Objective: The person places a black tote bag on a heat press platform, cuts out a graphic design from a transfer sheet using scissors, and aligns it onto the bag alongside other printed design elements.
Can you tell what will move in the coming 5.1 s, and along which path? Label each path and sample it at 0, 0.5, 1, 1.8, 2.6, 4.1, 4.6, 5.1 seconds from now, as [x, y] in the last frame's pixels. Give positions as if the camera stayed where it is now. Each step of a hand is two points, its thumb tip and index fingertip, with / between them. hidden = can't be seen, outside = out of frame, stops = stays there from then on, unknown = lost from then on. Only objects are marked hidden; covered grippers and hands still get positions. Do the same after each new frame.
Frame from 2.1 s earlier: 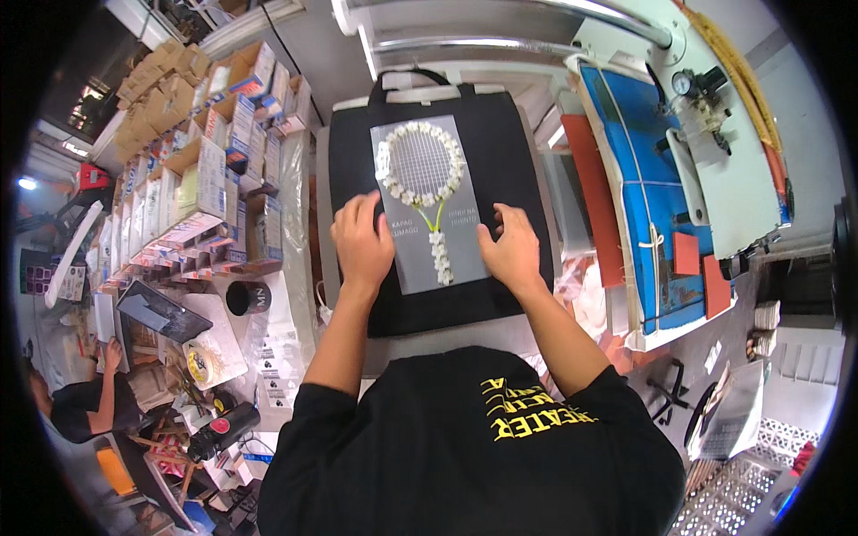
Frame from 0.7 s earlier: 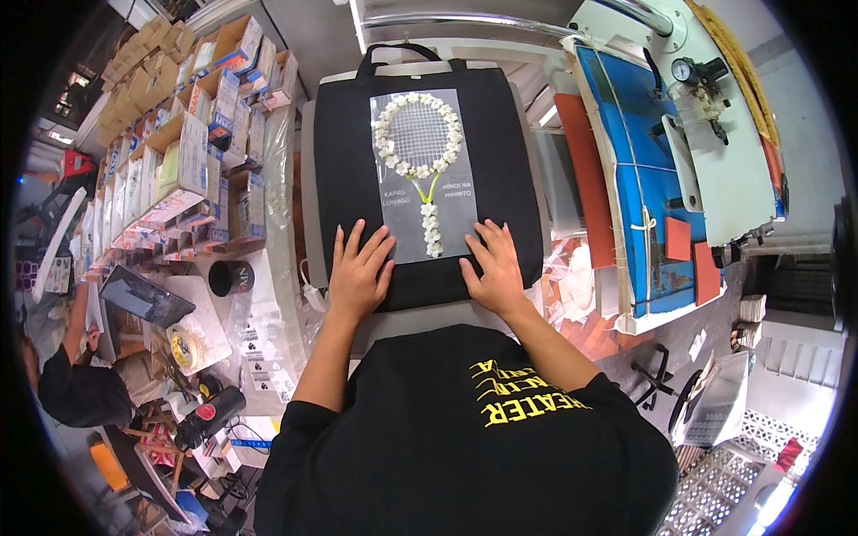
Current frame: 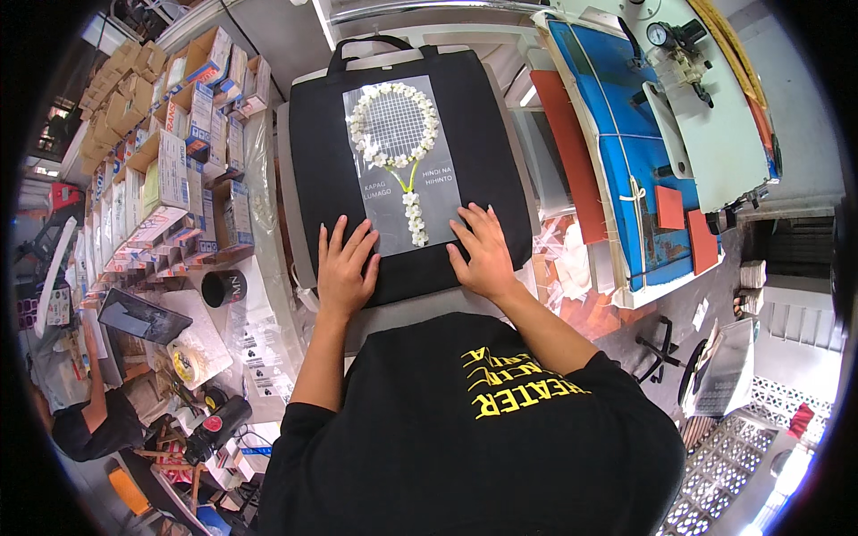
heat press swing head with blue platen: [650, 145] [650, 145] [650, 145] [650, 146] [609, 147] [399, 155] [394, 206] [394, 206]

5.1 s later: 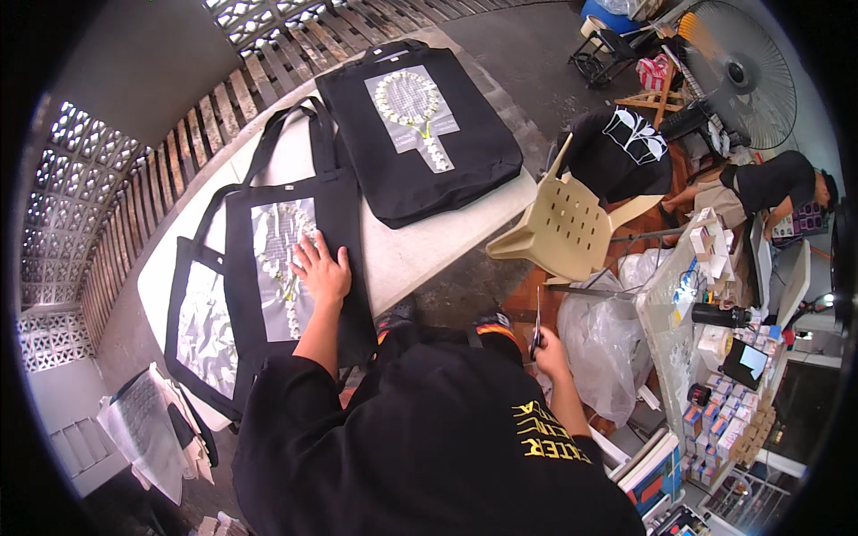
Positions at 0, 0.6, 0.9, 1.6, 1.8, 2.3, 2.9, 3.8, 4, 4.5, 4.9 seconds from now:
black-handled scissors: [538, 326] [542, 280] [541, 275] [493, 270] [418, 296] [379, 317] [376, 315] [348, 281] [344, 277] [382, 275] [383, 219]
black tote bag with racket print: [295, 275] [300, 261] [298, 262] [301, 246] [312, 237] [312, 237] [312, 237] [312, 237] [312, 237] [311, 238] [310, 247]
left hand: [341, 249]/[314, 232] [334, 295]/[315, 283] [361, 319]/[330, 308] [338, 282]/[313, 265] [347, 280]/[327, 261] [335, 285]/[328, 266] [334, 284]/[331, 266] [324, 268]/[322, 244] [323, 268]/[322, 245] [322, 275]/[320, 249] [350, 275]/[339, 251]
right hand: [534, 347]/[534, 330] [538, 295]/[541, 286] [532, 278]/[537, 271] [481, 290]/[493, 275] [420, 319]/[422, 302] [383, 331]/[382, 321] [376, 331]/[378, 320] [349, 293]/[351, 293] [344, 289]/[346, 289] [392, 284]/[388, 279] [396, 213]/[397, 217]

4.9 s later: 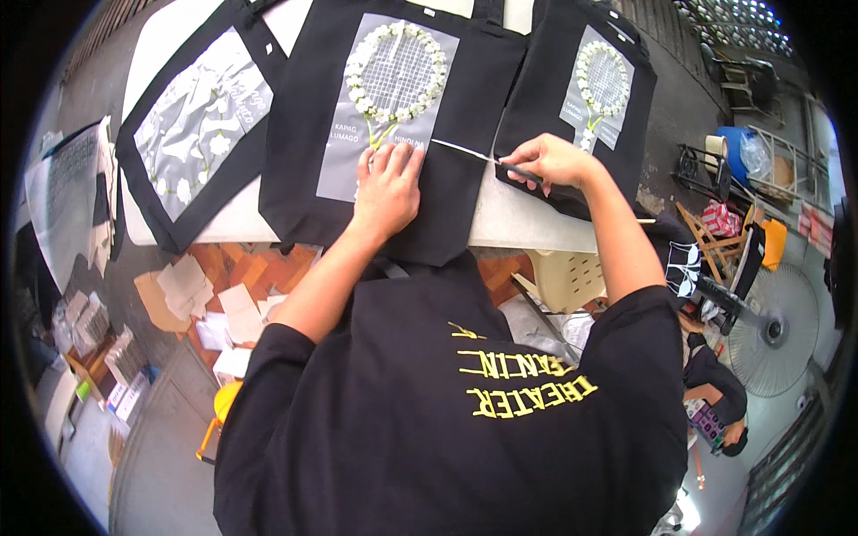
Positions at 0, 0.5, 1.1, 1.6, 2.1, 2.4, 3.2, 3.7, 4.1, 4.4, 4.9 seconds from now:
black tote bag with racket print: hidden hidden hidden hidden hidden hidden hidden hidden [482, 493] [472, 498] [507, 534]
heat press swing head with blue platen: hidden hidden hidden hidden hidden outside [481, 526] [459, 514] [413, 521] [390, 520] [390, 520]
black-handled scissors: [489, 159] [481, 160] [454, 145] [451, 142] [521, 177] [517, 305] [497, 398] [495, 408] [518, 450] [512, 465] hidden
black tote bag with racket print: [389, 121] [389, 119] [387, 118] [387, 118] [389, 111] [405, 100] stops
right hand: [510, 169]/[502, 169] [500, 170]/[487, 166] [474, 154]/[462, 151] [474, 153]/[463, 151] [536, 208]/[527, 191] [488, 341]/[491, 333] [502, 517]/[503, 523] [473, 522]/[471, 532] [411, 521]/[410, 522] [452, 491]/[454, 496] outside

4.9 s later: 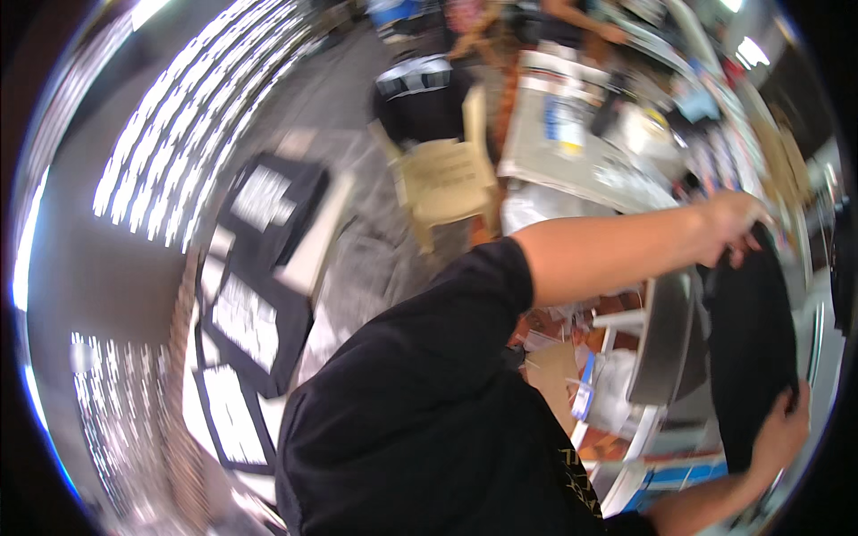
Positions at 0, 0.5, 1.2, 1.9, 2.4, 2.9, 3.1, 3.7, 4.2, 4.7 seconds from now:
black tote bag with racket print: [751, 342] [201, 192] [237, 409] stops
black-handled scissors: hidden hidden [333, 469] [301, 313] [313, 275] [300, 278] [298, 277] [300, 279] [298, 281] [293, 287]
black tote bag with racket print: [252, 326] [252, 326] [267, 325] [266, 324] [274, 323] [281, 324] stops
left hand: [762, 219]/[759, 227] [111, 160]/[119, 148] [300, 467]/[306, 469] [286, 312]/[289, 301] [308, 309]/[290, 307] stops
right hand: [792, 393]/[802, 381] [257, 53]/[258, 22] [301, 333]/[285, 323] [315, 305]/[309, 305] [319, 267]/[319, 272] [300, 268]/[306, 273] [299, 268]/[305, 271] [301, 269]/[306, 275] [299, 270]/[302, 278] [293, 278]/[297, 284]

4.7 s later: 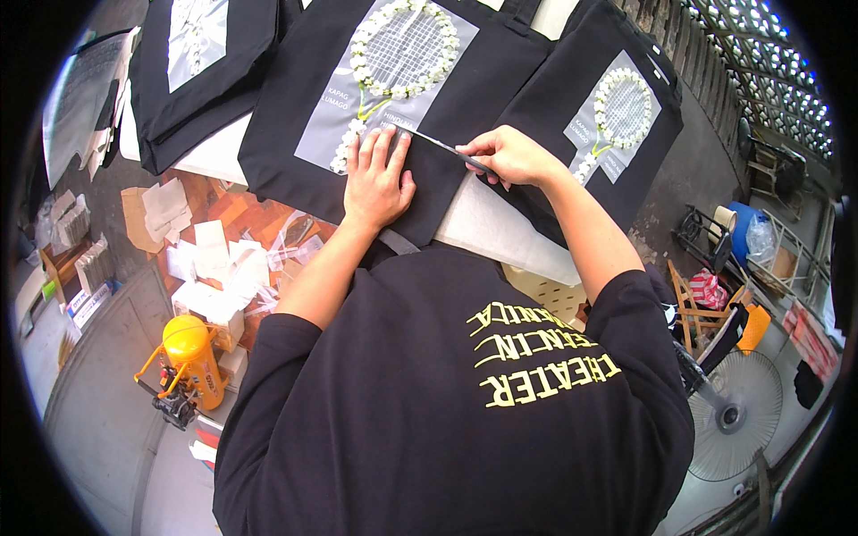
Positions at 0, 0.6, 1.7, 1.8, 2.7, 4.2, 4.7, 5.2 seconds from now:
black-handled scissors: [453, 151] [444, 148] [452, 203] [453, 195] [434, 168] [315, 222] [325, 205] [335, 184]
left hand: [407, 174]/[407, 135] [406, 175]/[407, 136] [389, 180]/[401, 153] [389, 179]/[399, 152] [385, 179]/[398, 154] [303, 157]/[325, 148] [304, 157]/[327, 148] [308, 160]/[332, 149]
right hand: [470, 161]/[457, 158] [466, 161]/[452, 155] [469, 222]/[458, 218] [470, 212]/[459, 211] [451, 181]/[439, 179] [306, 250]/[314, 229] [312, 234]/[319, 212] [324, 206]/[330, 191]

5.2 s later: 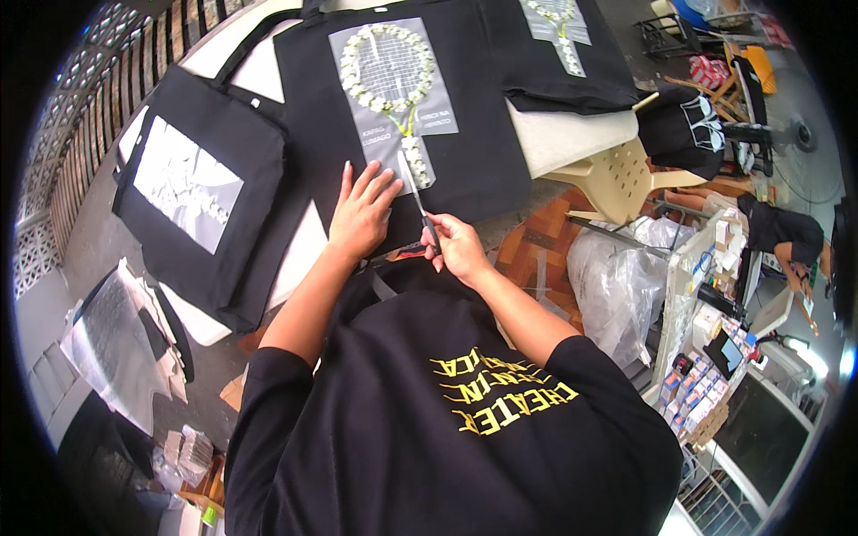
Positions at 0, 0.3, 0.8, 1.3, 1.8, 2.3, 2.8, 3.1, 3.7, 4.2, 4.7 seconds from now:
black-handled scissors: [421, 208] [422, 209] [420, 187] [440, 133] [421, 116] [455, 125] [452, 127] [450, 128] [425, 130] [467, 131] [455, 136]
left hand: [385, 207]/[398, 182] [381, 174]/[388, 137] [384, 178]/[390, 143] [386, 179]/[392, 144] [386, 183]/[393, 145] [384, 181]/[393, 145] [387, 177]/[391, 145] [387, 177]/[391, 146] [387, 180]/[391, 144] [390, 187]/[393, 155] [389, 187]/[393, 155]
right hand: [428, 230]/[421, 217] [430, 232]/[421, 216] [430, 212]/[419, 199] [461, 136]/[448, 139] [442, 110]/[428, 117] [481, 121]/[480, 128] [478, 122]/[463, 128] [476, 122]/[458, 128] [448, 125]/[428, 129] [489, 128]/[483, 135] [479, 131]/[463, 136]

